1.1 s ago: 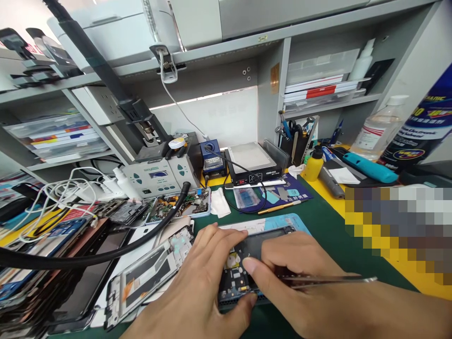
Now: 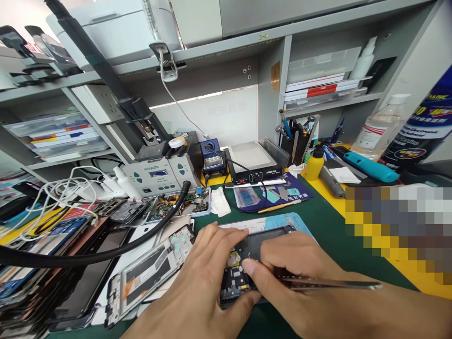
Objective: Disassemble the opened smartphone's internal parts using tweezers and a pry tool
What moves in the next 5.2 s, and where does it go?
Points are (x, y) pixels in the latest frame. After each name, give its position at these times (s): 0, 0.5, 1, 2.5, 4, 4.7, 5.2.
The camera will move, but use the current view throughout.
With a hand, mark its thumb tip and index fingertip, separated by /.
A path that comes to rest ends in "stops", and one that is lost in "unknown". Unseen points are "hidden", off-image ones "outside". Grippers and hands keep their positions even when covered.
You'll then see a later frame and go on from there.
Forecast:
left hand: (241, 287)/(249, 236) (232, 290)/(248, 236) (233, 294)/(247, 239) (242, 287)/(250, 237) (233, 292)/(250, 239) stops

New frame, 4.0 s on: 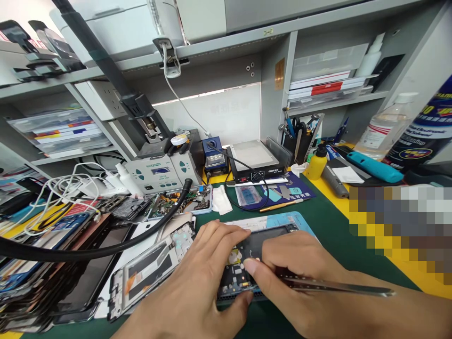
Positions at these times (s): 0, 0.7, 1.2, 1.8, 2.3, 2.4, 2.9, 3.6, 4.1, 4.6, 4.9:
left hand: (235, 289)/(252, 237) (233, 289)/(252, 236) (232, 291)/(252, 238) (235, 289)/(254, 239) (235, 289)/(254, 241) (235, 290)/(255, 242) (237, 289)/(255, 241) (238, 290)/(254, 242) (239, 290)/(256, 242) (240, 290)/(252, 236) (242, 293)/(257, 238)

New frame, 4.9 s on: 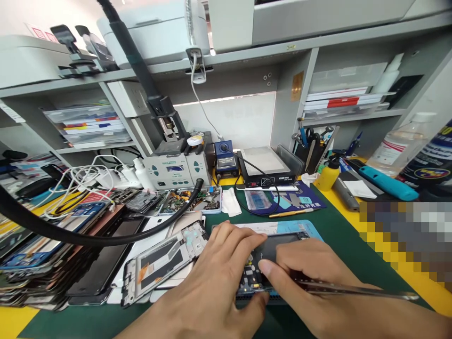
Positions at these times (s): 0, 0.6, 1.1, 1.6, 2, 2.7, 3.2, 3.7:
metal tweezers: (351, 291) (335, 276) (333, 273) (331, 270) (332, 269) (324, 263) (322, 259) (338, 263)
left hand: (253, 294)/(269, 241) (254, 297)/(268, 242) (253, 294)/(267, 240) (251, 293)/(268, 241) (244, 290)/(266, 237) (249, 277)/(264, 230) (242, 269)/(261, 231) (246, 289)/(261, 235)
right hand: (269, 261)/(297, 299) (263, 257)/(298, 289) (263, 255)/(298, 287) (261, 256)/(298, 285) (263, 257)/(300, 284) (262, 253)/(291, 284) (261, 248)/(290, 279) (268, 241)/(290, 283)

